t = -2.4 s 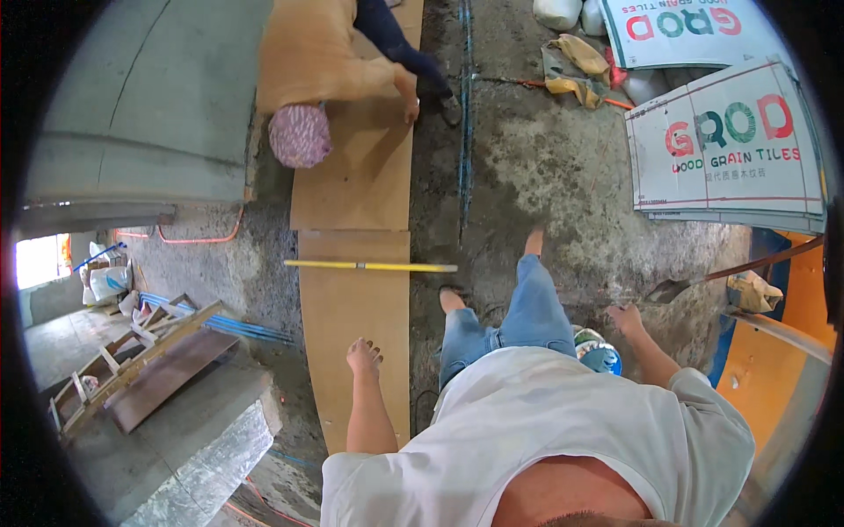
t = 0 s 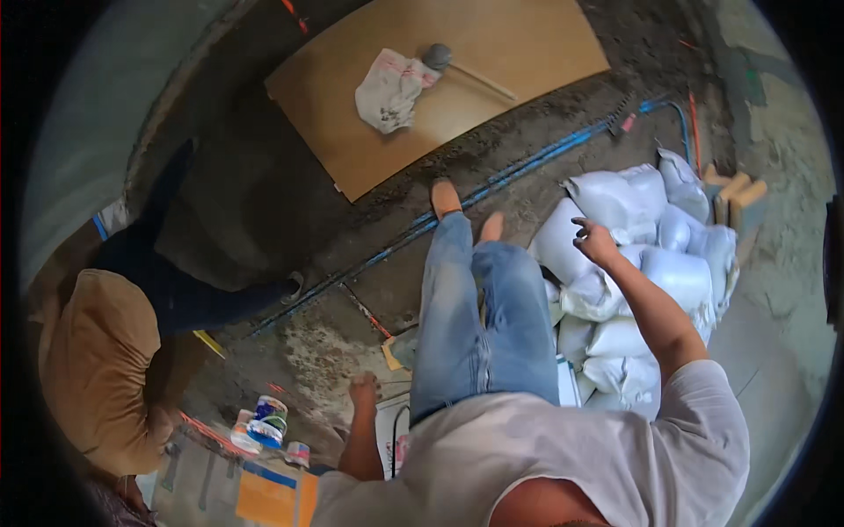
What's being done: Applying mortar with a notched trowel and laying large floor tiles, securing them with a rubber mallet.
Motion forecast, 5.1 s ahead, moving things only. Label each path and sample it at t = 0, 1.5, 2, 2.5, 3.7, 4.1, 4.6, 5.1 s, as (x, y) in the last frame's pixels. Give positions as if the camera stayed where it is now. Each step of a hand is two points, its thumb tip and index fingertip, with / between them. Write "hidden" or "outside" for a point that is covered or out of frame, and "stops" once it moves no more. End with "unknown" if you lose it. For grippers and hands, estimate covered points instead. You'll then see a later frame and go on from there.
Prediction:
rubber mallet with wooden handle: (459, 69) (591, 159) (511, 225) (431, 232) (280, 436) (274, 432) (300, 487) (314, 488)
left hand: (369, 373)/(371, 373) (548, 374)/(546, 373) (508, 404)/(509, 400) (492, 420)/(494, 415) (400, 467)/(399, 465) (349, 495)/(350, 489) (310, 485)/(309, 478) (316, 476)/(315, 472)
right hand: (576, 241)/(574, 225) (588, 143)/(594, 136) (538, 194)/(541, 189) (462, 189)/(461, 183) (288, 426)/(287, 428) (277, 425)/(277, 421) (303, 481)/(300, 474) (305, 479)/(306, 475)

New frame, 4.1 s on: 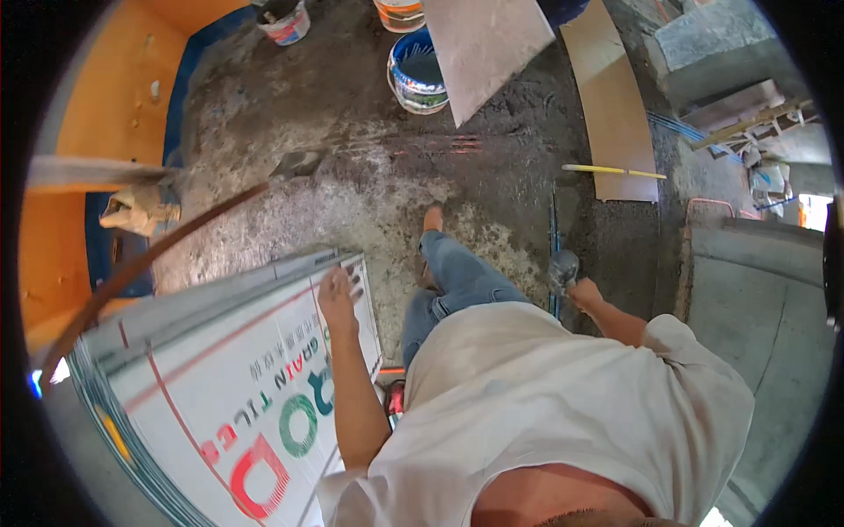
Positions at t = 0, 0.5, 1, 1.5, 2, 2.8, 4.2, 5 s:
rubber mallet with wooden handle: (567, 275) (422, 173) (358, 180) (319, 214) (334, 211) (311, 215) (160, 147) (185, 59)
left hand: (344, 276)/(342, 270) (419, 198)/(429, 203) (364, 161)/(371, 163) (323, 200)/(324, 203) (340, 203)/(341, 202) (316, 206)/(317, 208) (163, 133)/(164, 142) (179, 59)/(179, 59)
right hand: (570, 293)/(571, 295) (433, 183)/(439, 180) (406, 164)/(408, 170) (511, 142)/(507, 155) (474, 124)/(471, 132) (428, 153)/(433, 159) (432, 127)/(431, 131) (380, 14)/(377, 20)

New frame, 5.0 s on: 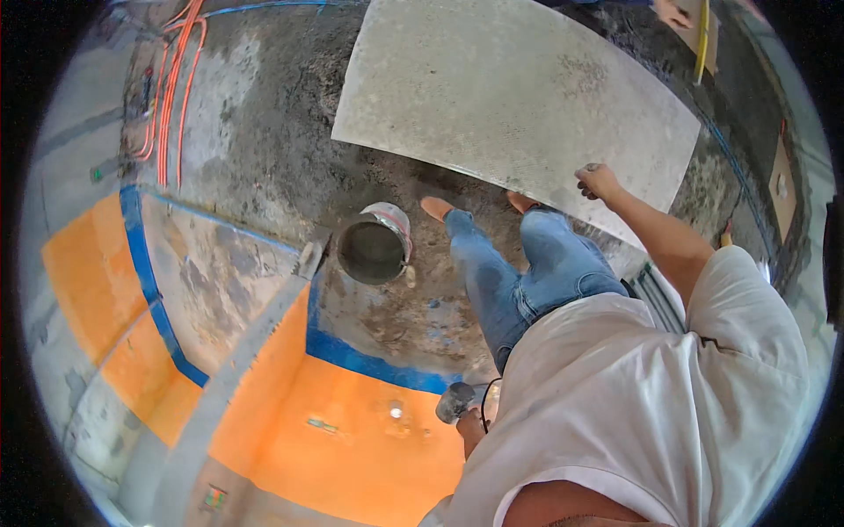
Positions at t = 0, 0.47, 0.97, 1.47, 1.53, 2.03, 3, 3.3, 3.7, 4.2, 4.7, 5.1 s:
rubber mallet with wooden handle: (462, 404) (371, 376) (324, 367) (263, 293) (241, 279) (142, 167) (355, 6) outside outside outside outside outside
left hand: (460, 413)/(458, 413) (385, 383)/(382, 386) (335, 380)/(335, 383) (264, 314)/(265, 313) (248, 297)/(248, 295) (137, 150)/(142, 147) (133, 89)/(131, 95) outside unknown
right hand: (576, 173)/(579, 180) (498, 150)/(505, 160) (396, 85)/(403, 89) (391, 97)/(406, 86) (388, 114)/(403, 113) (160, 196)/(170, 177) (344, 16)/(350, 26) outside outside outside outside outside

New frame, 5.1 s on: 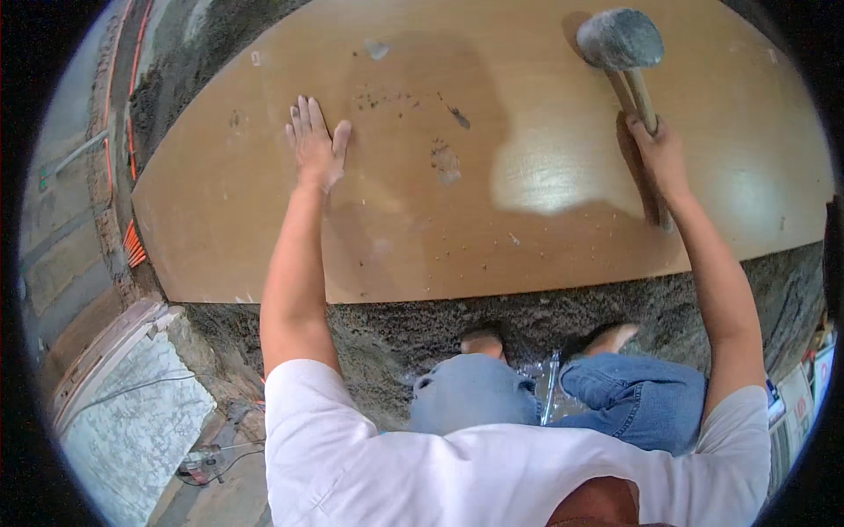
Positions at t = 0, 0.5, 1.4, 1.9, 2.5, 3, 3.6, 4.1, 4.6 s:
rubber mallet with wooden handle: (637, 87) (647, 93) (649, 86) (649, 84) (640, 82) (646, 85) (664, 81) (649, 118) (649, 118)
left hand: (355, 120)/(317, 95) (522, 293)/(543, 248) (397, 197)/(380, 159) (374, 225)/(346, 192) (350, 152)/(312, 128) (473, 115)/(458, 79) (436, 186)/(418, 149) (353, 249)/(376, 214) (301, 394)/(307, 369)
right hand: (636, 120)/(643, 126) (643, 121)/(650, 130) (645, 116)/(656, 121) (645, 111)/(658, 115) (644, 115)/(652, 121) (648, 121)/(655, 124) (657, 109)/(675, 112) (346, 287)/(328, 262) (356, 339)/(349, 320)

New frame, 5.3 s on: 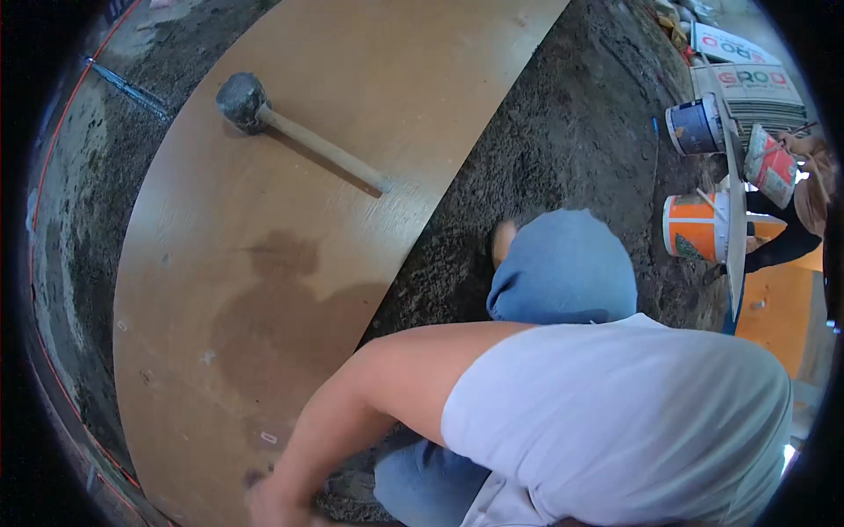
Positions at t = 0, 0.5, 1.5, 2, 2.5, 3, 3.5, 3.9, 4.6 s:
rubber mallet with wooden handle: (290, 129) (290, 129) (509, 153) (615, 211) (618, 221) (616, 205) (600, 188) (564, 174) (525, 170)
left hand: (273, 491)/(266, 498) (297, 392)/(275, 382) (437, 214)/(443, 177) (334, 60)/(321, 49) (262, 72)/(240, 67) (582, 131)/(586, 114) (472, 227)/(484, 200) (453, 298)/(454, 253) (210, 379)/(197, 383)
right hand: (266, 515)/(260, 514) (139, 379)/(137, 363) (511, 166)/(520, 175) (603, 221)/(604, 234) (607, 231)/(610, 245) (605, 213)/(608, 227) (588, 197)/(592, 212) (563, 195)/(569, 211) (522, 202)/(532, 211)

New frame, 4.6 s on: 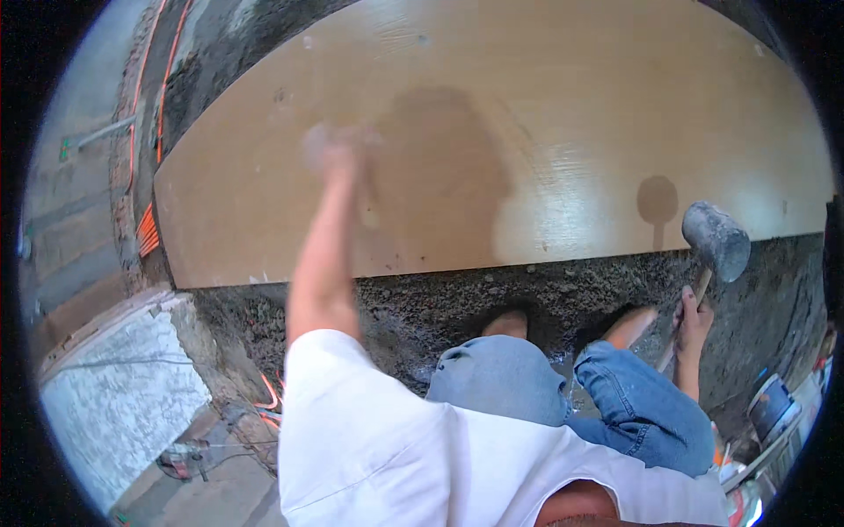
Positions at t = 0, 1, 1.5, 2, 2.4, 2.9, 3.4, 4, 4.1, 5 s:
rubber mallet with wooden handle: (705, 274) (555, 75) (495, 28) (534, 22) (551, 29) (603, 119) (620, 126) (616, 137) (612, 137) (540, 90)
left hand: (354, 140)/(336, 131) (357, 116)/(326, 123) unknown
right hand: (688, 288)/(684, 301) (567, 77)/(577, 111) (498, 28)/(508, 56) (531, 20)/(532, 48) (551, 28)/(556, 57) (618, 119)/(617, 146) (624, 123)/(625, 150) (616, 136)/(623, 165) (616, 137)/(624, 166) (542, 83)/(553, 119)

